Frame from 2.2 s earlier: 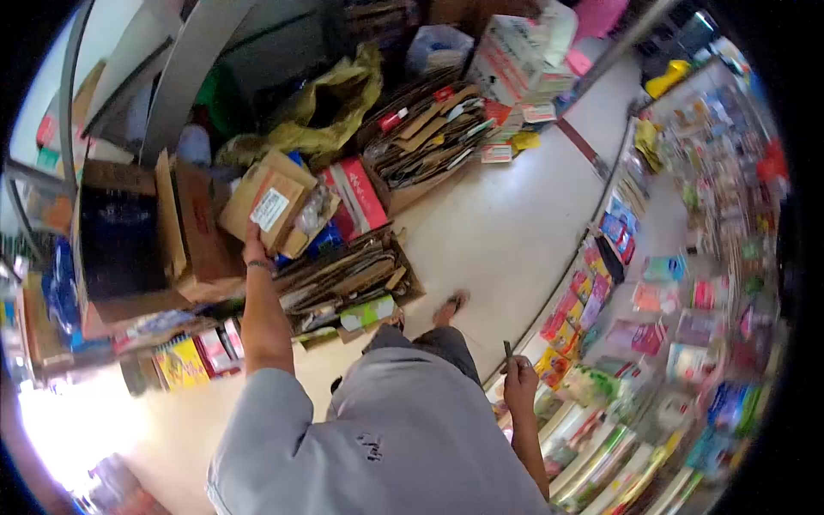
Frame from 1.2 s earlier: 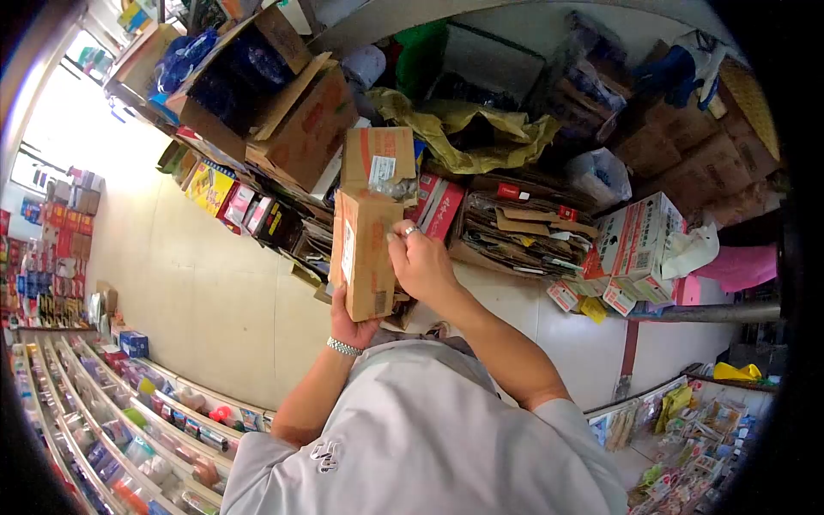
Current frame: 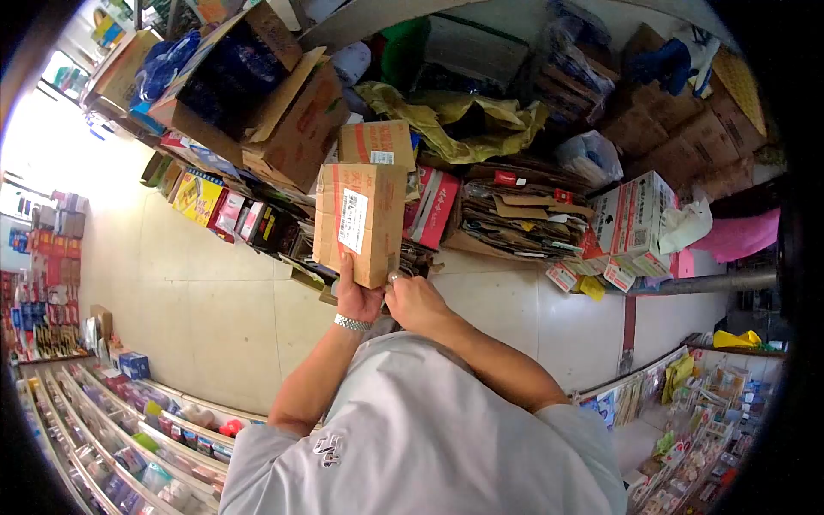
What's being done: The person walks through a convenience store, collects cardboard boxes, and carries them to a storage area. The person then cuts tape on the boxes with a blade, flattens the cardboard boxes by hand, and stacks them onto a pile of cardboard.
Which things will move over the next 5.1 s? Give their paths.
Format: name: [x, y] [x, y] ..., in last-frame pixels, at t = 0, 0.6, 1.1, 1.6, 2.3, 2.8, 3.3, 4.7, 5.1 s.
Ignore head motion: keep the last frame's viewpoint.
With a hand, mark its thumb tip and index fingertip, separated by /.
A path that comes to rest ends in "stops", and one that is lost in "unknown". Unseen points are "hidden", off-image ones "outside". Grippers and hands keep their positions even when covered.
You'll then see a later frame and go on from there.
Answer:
brown cardboard box with white shipping label: [360, 221] [393, 258] [388, 269] [389, 261] [376, 314] [378, 312] [377, 306] [556, 299] [584, 295]
left hand: [343, 256]/[362, 241] [354, 264]/[376, 268] [356, 275]/[377, 285] [348, 277]/[374, 276] [327, 270]/[335, 268] [341, 309]/[343, 291] [340, 298]/[338, 278] [465, 264]/[471, 251] [525, 256]/[526, 244]
right hand: [388, 288]/[397, 291] [419, 287]/[397, 268] [407, 297]/[397, 284] [409, 284]/[409, 280] [421, 306]/[410, 286] [419, 310]/[417, 296] [409, 285]/[416, 286] [592, 296]/[606, 272] [617, 296]/[629, 267]

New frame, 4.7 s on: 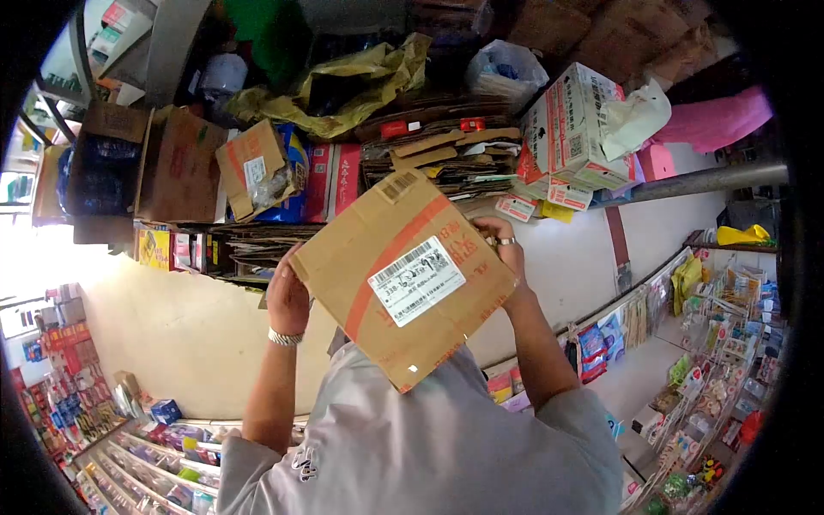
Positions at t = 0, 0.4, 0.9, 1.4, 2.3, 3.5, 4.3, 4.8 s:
brown cardboard box with white shipping label: [404, 276] [434, 265] [405, 209] [403, 192] [370, 143] [362, 141] [366, 177] [364, 175]
small yellow-handled blade: hidden hidden [571, 214] [547, 201] [479, 187] [399, 180] hidden hidden
left hand: [284, 268]/[299, 247] [333, 242]/[344, 223] [300, 246]/[318, 224] [321, 216]/[323, 201] [382, 174]/[347, 136] [388, 184]/[367, 148] [394, 184]/[385, 152] [386, 179]/[380, 156]
right hand: [458, 259]/[479, 220] [490, 255]/[509, 206] [534, 220]/[542, 223] [516, 206]/[532, 217] [474, 171]/[463, 175] [399, 169]/[391, 181] [421, 191]/[428, 196] [415, 190]/[422, 195]

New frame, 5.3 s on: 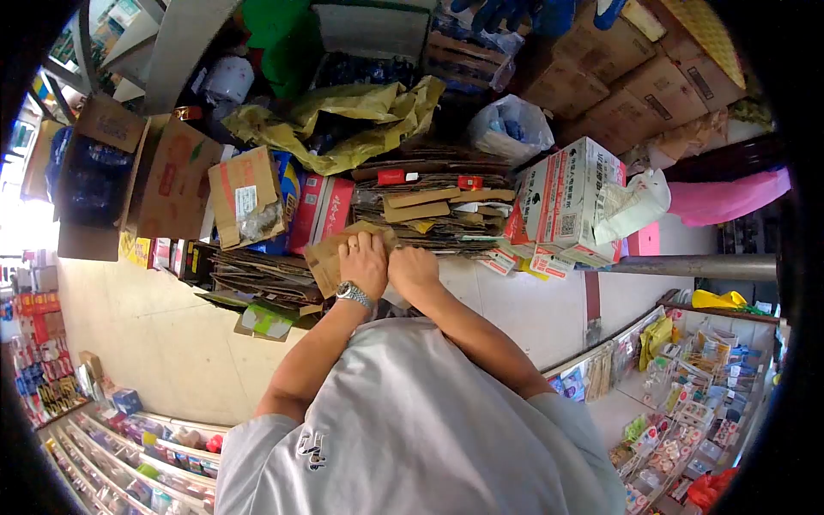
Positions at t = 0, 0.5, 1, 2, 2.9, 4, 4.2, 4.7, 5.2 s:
brown cardboard box with white shipping label: [345, 255] [348, 219] [342, 265] [375, 256] [375, 295] [445, 247] [496, 191] [496, 183] [425, 180]
small yellow-handled blade: hidden hidden hidden hidden hidden hidden [544, 203] [508, 194] [435, 185]
left hand: [377, 255]/[374, 243] [339, 238]/[311, 205] [269, 279]/[275, 255] [344, 298]/[321, 246] [347, 311]/[351, 280] [410, 241]/[414, 227] [422, 183]/[415, 171] [432, 188]/[405, 176] [424, 193]/[404, 185]
right hand: [397, 265]/[399, 268] [433, 284]/[431, 273] [437, 262]/[422, 229] [434, 239]/[431, 233] [406, 306]/[404, 288] [498, 262]/[494, 254] [533, 210]/[525, 196] [512, 191]/[502, 180] [438, 182]/[422, 164]

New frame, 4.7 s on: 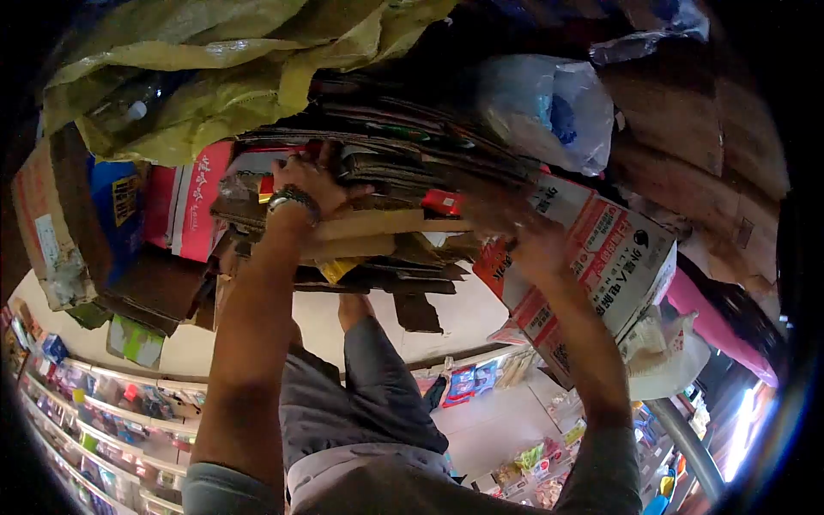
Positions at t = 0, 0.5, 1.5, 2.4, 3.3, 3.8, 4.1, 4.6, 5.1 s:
brown cardboard box with white shipping label: [496, 212] [358, 181] hidden hidden hidden hidden hidden hidden hidden
torn brown cardboard box with white shipping label: [58, 225] [58, 225] [54, 212] [119, 248] [203, 242] [217, 239] [218, 281] [178, 396] [107, 433]
small yellow-handled blade: [510, 245] [373, 223] [184, 276] hidden hidden hidden hidden [161, 447] outside
crumpled clear plastic wrap: [67, 279] [67, 279] [67, 279] [134, 321] hidden hidden hidden hidden hidden
left hand: [369, 197]/[325, 146] [352, 198]/[320, 161] [43, 294]/[22, 286] [126, 360]/[124, 328] [187, 340]/[206, 305] [194, 334]/[206, 308] [208, 364]/[196, 332] [178, 468]/[129, 437] unknown
right hand: [518, 239]/[510, 214] [384, 207]/[358, 161] [193, 305]/[200, 287] [138, 338]/[144, 309] [570, 179]/[570, 162] [561, 154]/[558, 138] [591, 145]/[597, 115] [190, 467]/[119, 405] outside

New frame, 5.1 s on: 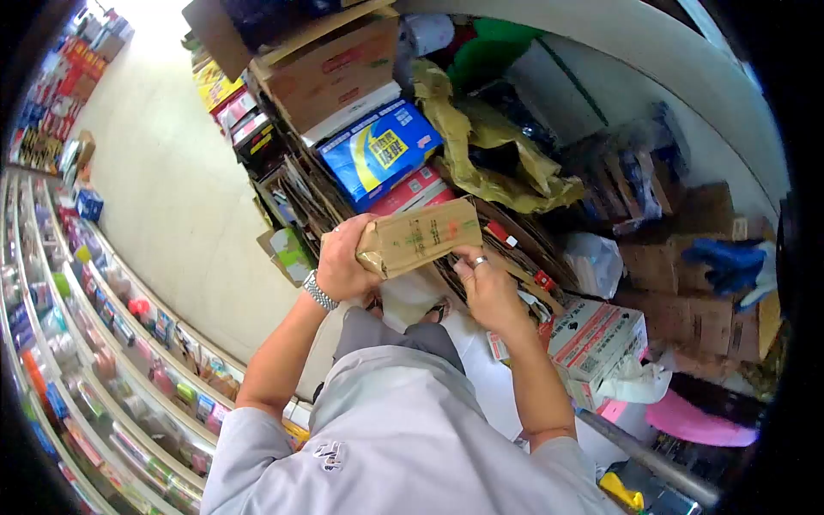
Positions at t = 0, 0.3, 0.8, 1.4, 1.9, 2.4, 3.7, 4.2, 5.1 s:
torn brown cardboard box with white shipping label: [415, 238] [439, 224] [451, 224] [452, 250] [470, 267] [459, 265] [446, 292] [418, 274] [433, 306]
left hand: [388, 266]/[379, 219] [424, 257]/[413, 210] [444, 265]/[455, 216] [450, 280]/[473, 238] [462, 291]/[480, 243] [466, 290]/[485, 250] [435, 321]/[466, 255] [425, 303]/[465, 261] [422, 327]/[444, 284]
right hand: [458, 268]/[462, 248] [460, 282]/[456, 261] [488, 259]/[492, 268] [490, 272]/[492, 276] [497, 281]/[499, 287] [498, 299]/[499, 292] [502, 288]/[501, 283] [469, 313]/[469, 303] [466, 328]/[464, 316]

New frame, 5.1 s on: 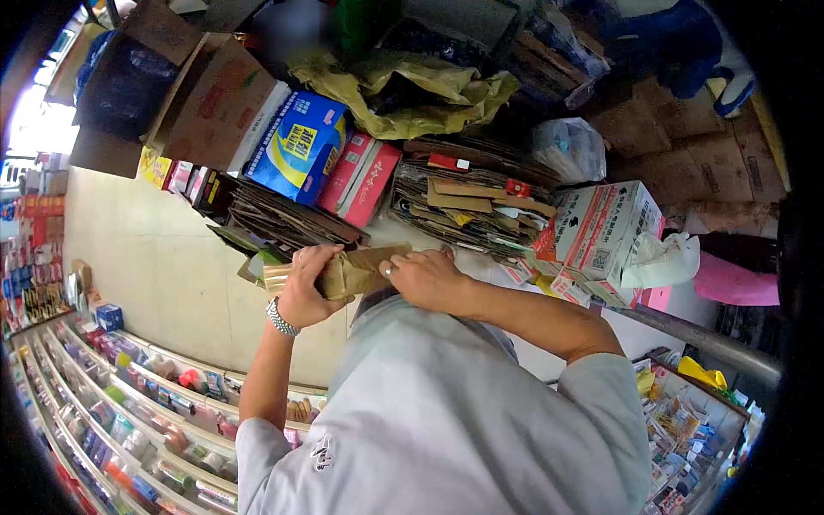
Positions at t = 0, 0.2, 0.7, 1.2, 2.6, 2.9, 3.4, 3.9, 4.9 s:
torn brown cardboard box with white shipping label: [345, 273] [355, 273] [354, 270] [346, 271] [360, 279] [359, 279] [364, 282] [367, 285] [371, 285]
left hand: [348, 296]/[341, 249] [341, 294]/[321, 240] [341, 298]/[342, 282] [347, 297]/[355, 286] [338, 303]/[346, 295] [343, 305]/[348, 297] [341, 309]/[348, 304] stops
right hand: [398, 279]/[395, 268] [391, 272]/[389, 261] [397, 267]/[398, 259] [397, 286]/[396, 272] [404, 292]/[398, 278] [407, 295]/[401, 279] [420, 296]/[418, 288] [426, 299]/[427, 292] [425, 298]/[426, 294]

